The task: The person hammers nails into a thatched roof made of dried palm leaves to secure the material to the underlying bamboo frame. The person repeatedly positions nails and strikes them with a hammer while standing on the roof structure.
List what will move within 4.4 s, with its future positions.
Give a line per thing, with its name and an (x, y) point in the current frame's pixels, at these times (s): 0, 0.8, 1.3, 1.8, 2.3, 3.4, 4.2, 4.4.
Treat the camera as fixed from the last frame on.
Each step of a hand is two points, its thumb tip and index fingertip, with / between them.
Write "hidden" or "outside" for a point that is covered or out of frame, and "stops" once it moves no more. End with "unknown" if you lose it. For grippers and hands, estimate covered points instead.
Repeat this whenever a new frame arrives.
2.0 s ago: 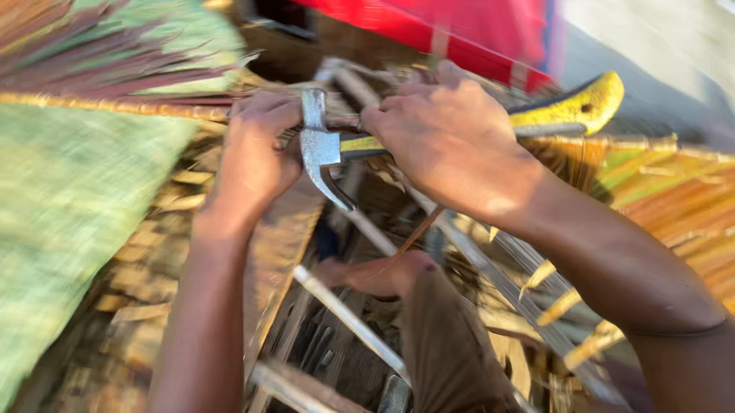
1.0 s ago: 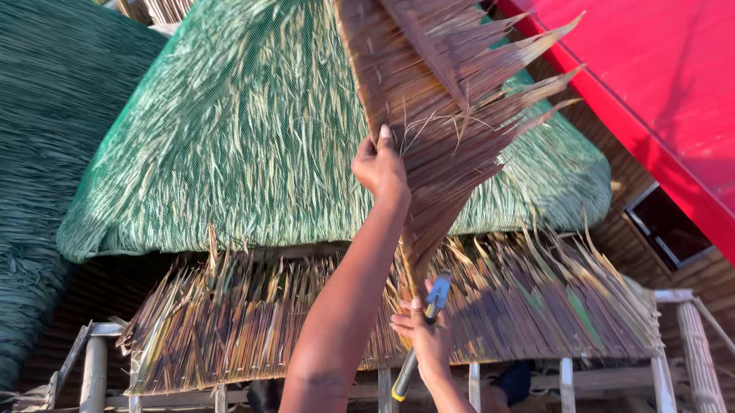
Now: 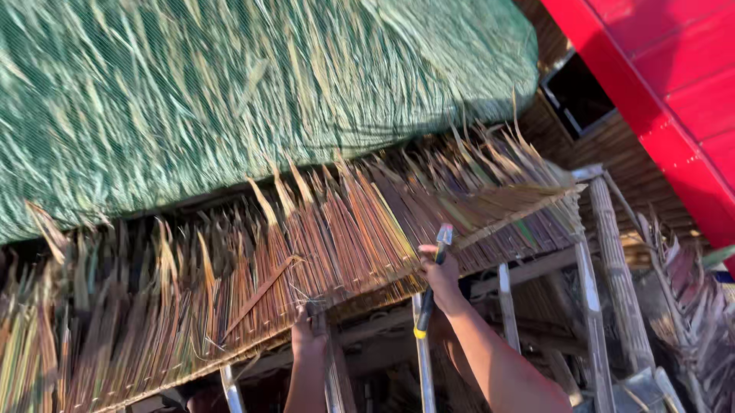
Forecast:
claw hammer with yellow and black handle: (432, 285) (506, 296) (491, 297) (488, 283) (504, 295) (507, 294) (591, 271) (585, 270)
dried palm leaf thatch panel: (281, 281) (378, 293) (373, 290) (350, 269) (360, 292) (372, 262) (402, 259) (407, 256)
left hand: (306, 311)/(310, 305) (339, 310)/(342, 307) (379, 297)/(378, 289) (401, 302)/(404, 295) (403, 297)/(411, 290) (417, 288)/(414, 285) (403, 316)/(402, 322) (410, 306)/(397, 324)
right hand: (425, 264)/(423, 254) (491, 279)/(489, 270) (478, 278)/(476, 269) (475, 267)/(472, 263) (487, 277)/(484, 263) (491, 267)/(488, 266) (574, 254)/(577, 258) (570, 256)/(576, 254)

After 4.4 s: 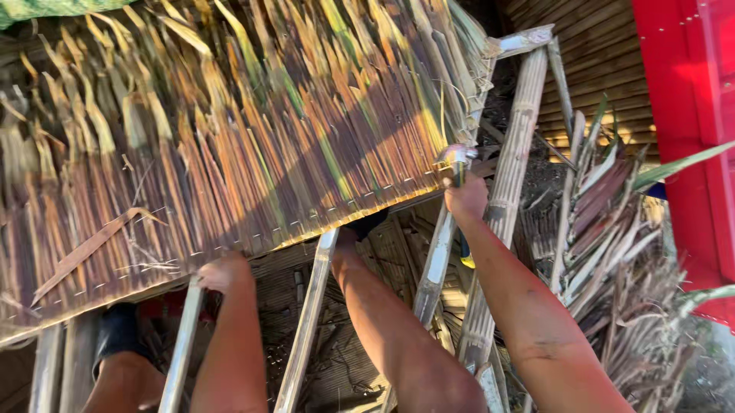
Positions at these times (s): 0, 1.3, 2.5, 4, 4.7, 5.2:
claw hammer with yellow and black handle: (463, 201) outside outside (491, 194) (491, 191) (482, 203)
dried palm leaf thatch panel: (132, 206) (236, 158) stops
small metal nail: hidden hidden outside (448, 170) (449, 170) hidden
left hand: (224, 247)/(207, 268) outside outside (442, 178)/(446, 176) stops
right hand: (450, 180)/(458, 178) outside outside (494, 225)/(497, 232) (496, 219)/(498, 231) (489, 230)/(492, 241)

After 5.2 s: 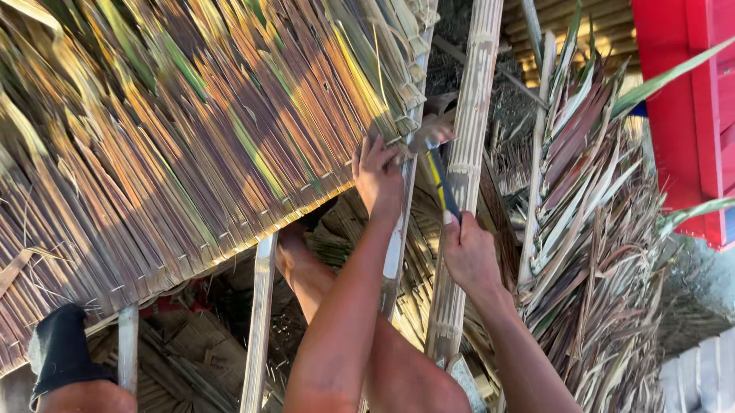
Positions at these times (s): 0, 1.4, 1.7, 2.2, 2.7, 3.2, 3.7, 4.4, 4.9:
claw hammer with yellow and black handle: (441, 184) (479, 189) (457, 163) (438, 194) (267, 396) outside outside outside (282, 311)
left hand: (393, 158)/(397, 149) (384, 157)/(410, 186) (384, 155)/(413, 189) (384, 155)/(413, 188) (222, 317)/(235, 307) outside outside outside (196, 291)/(191, 275)
right hand: (451, 217)/(458, 226) (470, 238)/(472, 238) (458, 219)/(464, 211) (447, 219)/(459, 225) outside outside outside outside (315, 354)/(338, 355)

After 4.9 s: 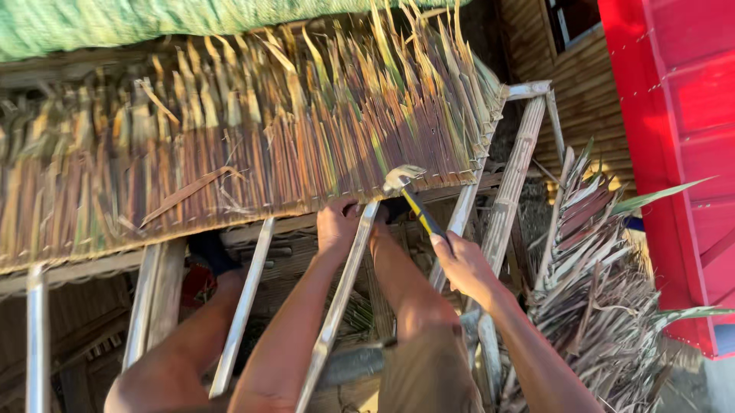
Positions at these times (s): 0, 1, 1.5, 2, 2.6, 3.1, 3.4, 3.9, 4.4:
claw hammer with yellow and black handle: (420, 213) (411, 205) (398, 184) (394, 212) (376, 215) (388, 223) (380, 225) (295, 369) outside
left hand: (355, 206)/(355, 197) (370, 203)/(374, 200) (351, 206)/(348, 206) (354, 208)/(350, 211) (353, 209)/(353, 211) (358, 208)/(366, 227) (358, 204)/(369, 218) (206, 384)/(221, 373) outside
right hand: (435, 238)/(440, 253) (415, 222)/(422, 222) (398, 203)/(401, 221) (389, 228)/(392, 242) (372, 234)/(381, 242) (377, 240)/(384, 241) (377, 246)/(382, 250) (320, 406)/outside outside

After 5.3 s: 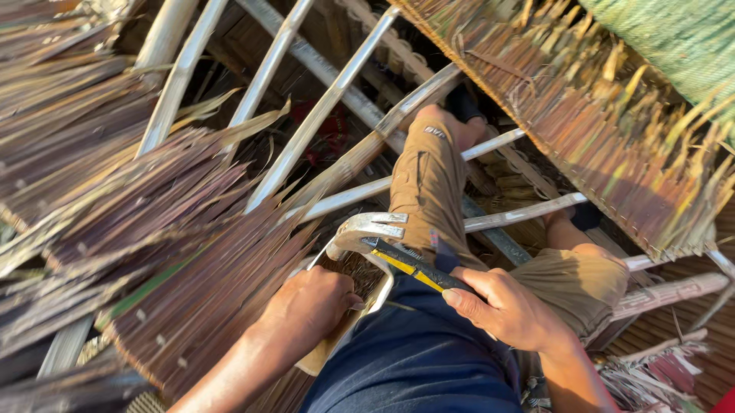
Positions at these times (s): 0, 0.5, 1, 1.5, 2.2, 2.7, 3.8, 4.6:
claw hammer with yellow and black handle: (411, 266) (564, 176) (531, 157) (538, 144) (529, 158) (529, 158) (536, 144) (523, 154)
left hand: (358, 301)/(341, 304) (523, 123)/(525, 121) (515, 134)/(520, 133) (513, 134)/(519, 134) (493, 128)/(492, 132) (492, 133)/(489, 134) (481, 133)/(475, 140) (493, 141)/(477, 147)
right hand: (447, 295)/(460, 304) (561, 189)/(548, 204) (530, 166)/(523, 179) (535, 152)/(528, 164) (524, 165)/(514, 178) (526, 164)/(516, 179) (532, 155)/(523, 166) (520, 164)/(519, 171)

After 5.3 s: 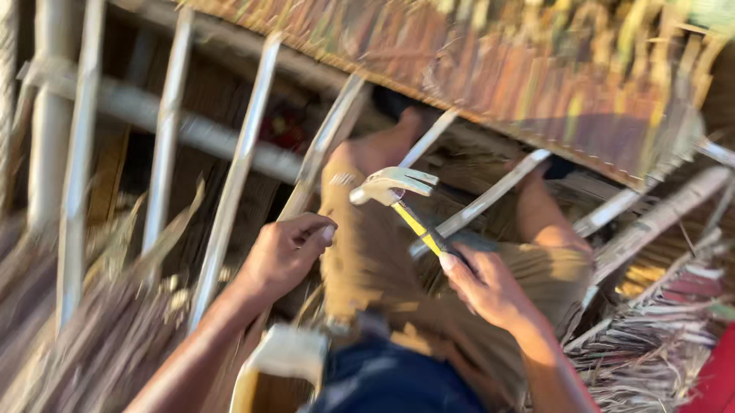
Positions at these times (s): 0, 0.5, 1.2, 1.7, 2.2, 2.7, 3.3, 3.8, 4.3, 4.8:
claw hammer with yellow and black handle: (419, 227) outside (312, 407) (392, 166) (390, 82) (387, 80) (398, 84) (395, 89) (393, 62) (451, 75)
left hand: (334, 233)/(336, 225) (314, 395)/(310, 371) outside (313, 152)/(316, 144) (365, 65)/(365, 61) (366, 75)/(368, 72) (351, 63)/(342, 54) (350, 70)/(347, 70) (350, 74)/(346, 84) (355, 76)/(350, 85)
right hand: (448, 257)/(450, 274) outside/(372, 405) outside/(360, 397) (409, 190)/(407, 210) (392, 91)/(399, 104) (388, 90)/(397, 101) (400, 98)/(398, 114) (397, 101)/(398, 118) (398, 73)/(395, 88) (396, 95)/(399, 105)

